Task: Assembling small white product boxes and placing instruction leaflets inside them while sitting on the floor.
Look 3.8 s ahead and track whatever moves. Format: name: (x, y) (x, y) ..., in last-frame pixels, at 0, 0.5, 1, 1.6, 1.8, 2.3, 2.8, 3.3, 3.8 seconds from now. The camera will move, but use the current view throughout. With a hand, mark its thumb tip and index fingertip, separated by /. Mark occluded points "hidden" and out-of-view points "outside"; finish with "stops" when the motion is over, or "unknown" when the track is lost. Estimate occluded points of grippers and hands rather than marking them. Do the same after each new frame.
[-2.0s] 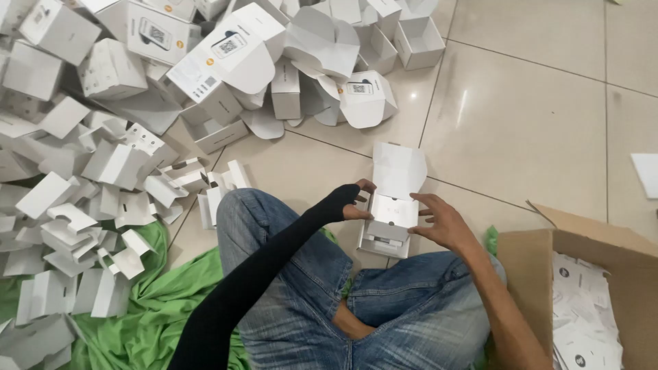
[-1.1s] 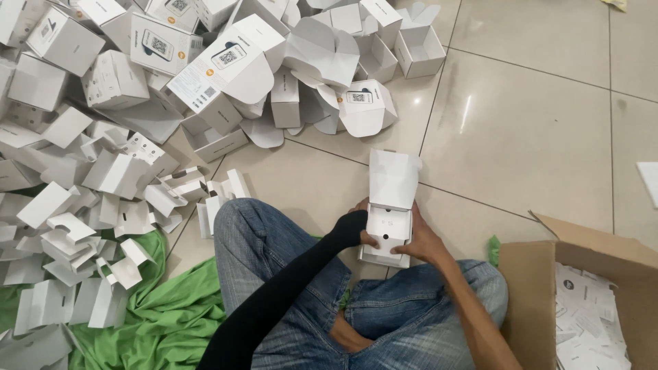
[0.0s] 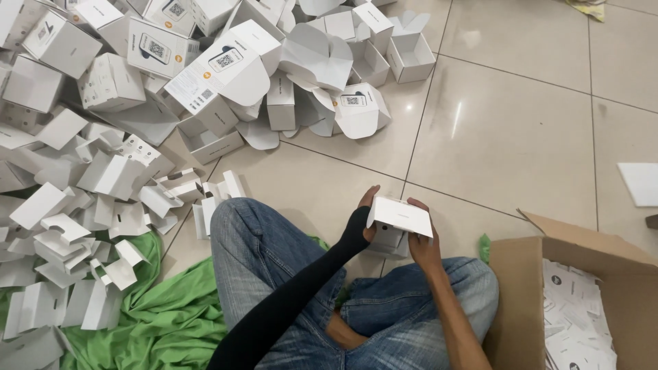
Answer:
white product box: (395, 223) (390, 224) (382, 216) (380, 225) stops
left hand: (374, 218)/(374, 185) (354, 189)/(359, 196) (366, 236)/(358, 208) (364, 243)/(358, 247) (362, 240)/(355, 239) (365, 239)/(358, 226) (364, 237)/(364, 232) (365, 240)/(349, 215) (369, 244)/(365, 211)
right hand: (412, 226)/(411, 201) (433, 214)/(428, 207) (400, 237)/(409, 218) (395, 248)/(397, 249) (392, 248)/(398, 246) (393, 250)/(399, 246) (390, 252)/(398, 251) (388, 251)/(402, 242) (394, 249)/(398, 253)

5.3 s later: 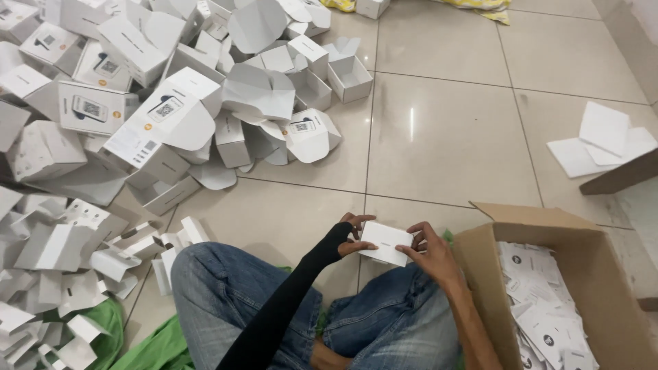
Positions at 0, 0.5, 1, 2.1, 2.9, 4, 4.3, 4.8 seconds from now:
white product box: (386, 244) (405, 223) (393, 11) (393, 11) (393, 11) hidden hidden hidden
white product box: (164, 118) (164, 118) (164, 118) (181, 121) (139, 177) (331, 231) (328, 236) (328, 236)
left hand: (376, 249)/(374, 217) (394, 260)/(386, 265) (386, 249)/(384, 205) (166, 162)/(113, 122) (67, 190)/(81, 172) (317, 231)/(315, 212) (337, 222)/(316, 191) (521, 292)/(543, 268)
right hand: (398, 249)/(409, 234) (410, 250)/(415, 247) (398, 245)/(408, 216) (169, 181)/(176, 152) (180, 210)/(166, 172) (343, 231)/(359, 199) (407, 250)/(415, 221) (536, 325)/(549, 308)

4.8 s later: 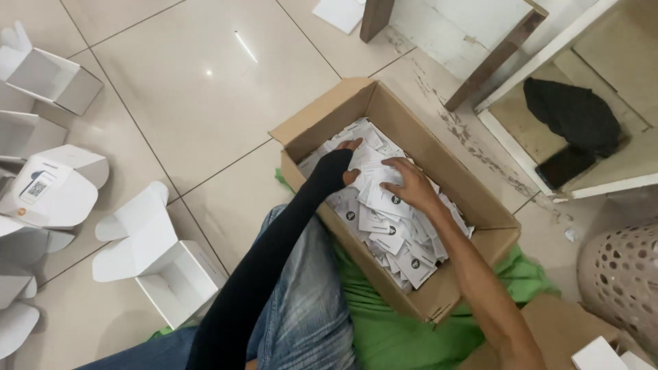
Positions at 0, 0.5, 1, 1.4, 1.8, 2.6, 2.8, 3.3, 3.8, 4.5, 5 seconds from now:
bunch of instruction leaflets: hidden (355, 165) (351, 138) (334, 158) (294, 190) (217, 273) (215, 274) (215, 274) (215, 274) (215, 274) hidden
folded white cardboard tray insert: hidden hidden hidden hidden hidden hidden hidden outside outside outside (174, 308)
left hand: (357, 169)/(358, 137) (351, 173)/(350, 160) (348, 134)/(346, 131) (327, 154)/(321, 147) (272, 187)/(280, 179) (208, 262)/(197, 255) (181, 304)/(144, 297) outside outside outside (131, 327)/(94, 303)
right hand: (382, 186)/(384, 163) (362, 145)/(364, 134) (383, 130)/(369, 136) (344, 189)/(343, 184) (292, 179)/(291, 154) (213, 274)/(201, 253) (188, 268)/(172, 250) outside outside outside (181, 279)/(161, 266)

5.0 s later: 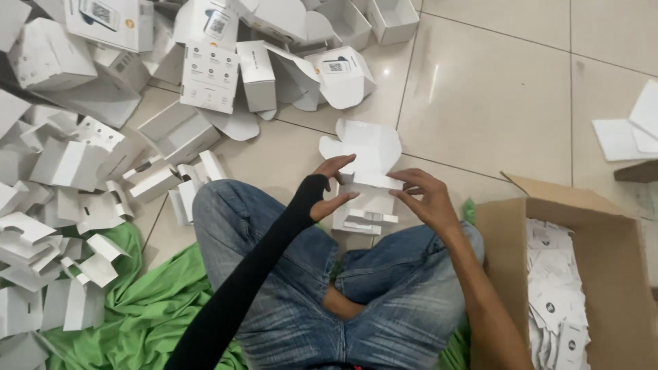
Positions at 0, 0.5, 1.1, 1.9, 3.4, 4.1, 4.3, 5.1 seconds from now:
white cardboard insert with round hole: hidden hidden hidden hidden (233, 246) (366, 227) (379, 202) (379, 181)
left hand: (348, 185)/(348, 148) (348, 181)/(352, 171) (354, 181)/(357, 174) (58, 300)/(23, 284) (249, 254)/(234, 197) (366, 202)/(366, 198) (356, 193)/(362, 160) (355, 178)/(357, 146)
right hand: (394, 189)/(393, 169) (381, 186)/(381, 173) (382, 186)/(380, 179) (129, 253)/(111, 246) (318, 244)/(298, 231) (396, 245)/(401, 181) (407, 217)/(409, 173) (398, 195)/(403, 158)

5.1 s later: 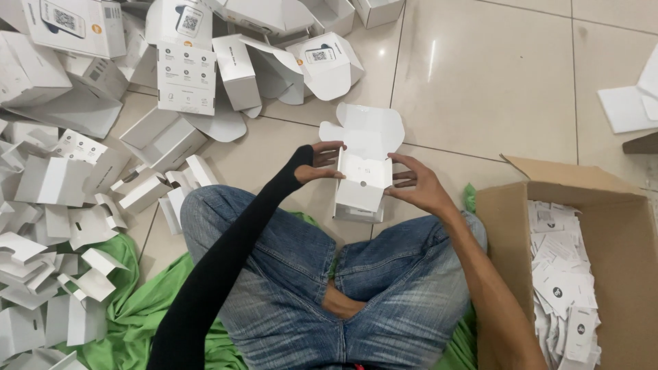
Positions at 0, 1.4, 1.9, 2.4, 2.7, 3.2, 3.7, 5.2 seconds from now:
white product box: (362, 164) (361, 174) (369, 161) (380, 145) (378, 172) (376, 177) (393, 177) (384, 174)
white cardboard insert with round hole: (363, 182) (366, 184) (371, 170) (371, 170) hidden hidden hidden hidden
left hand: (341, 178)/(342, 143) (346, 200)/(356, 149) (360, 134)/(341, 110) (365, 137)/(363, 116) (369, 159)/(357, 130) (362, 165)/(356, 134) (327, 161)/(326, 144) (367, 169)/(350, 151)
right hand: (386, 193)/(390, 154) (365, 198)/(389, 151) (388, 133)/(402, 122) (403, 134)/(423, 121) (391, 163)/(395, 144) (394, 171)/(396, 150) (430, 174)/(421, 170) (405, 183)/(418, 171)

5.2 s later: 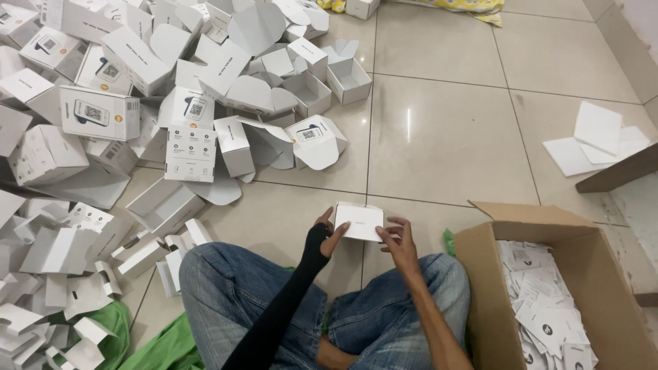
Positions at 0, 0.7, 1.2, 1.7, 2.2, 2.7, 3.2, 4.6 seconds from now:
white product box: (359, 222) (399, 215) (389, 24) (389, 24) (389, 24) (389, 24) hidden hidden
white product box: (189, 137) (189, 137) (189, 137) (189, 137) (169, 140) (184, 151) (309, 235) (359, 229)
left hand: (345, 220)/(328, 205) (381, 237)/(377, 239) (379, 239)/(378, 198) (297, 244)/(282, 210) (142, 149)/(117, 140) (177, 182)/(134, 146) (338, 256)/(337, 230) (525, 284)/(545, 270)
right hand: (379, 230)/(391, 218) (394, 255)/(397, 247) (391, 238)/(399, 209) (388, 246)/(388, 231) (265, 173)/(267, 167) (222, 157)/(215, 159) (356, 236)/(360, 224) (517, 328)/(536, 301)

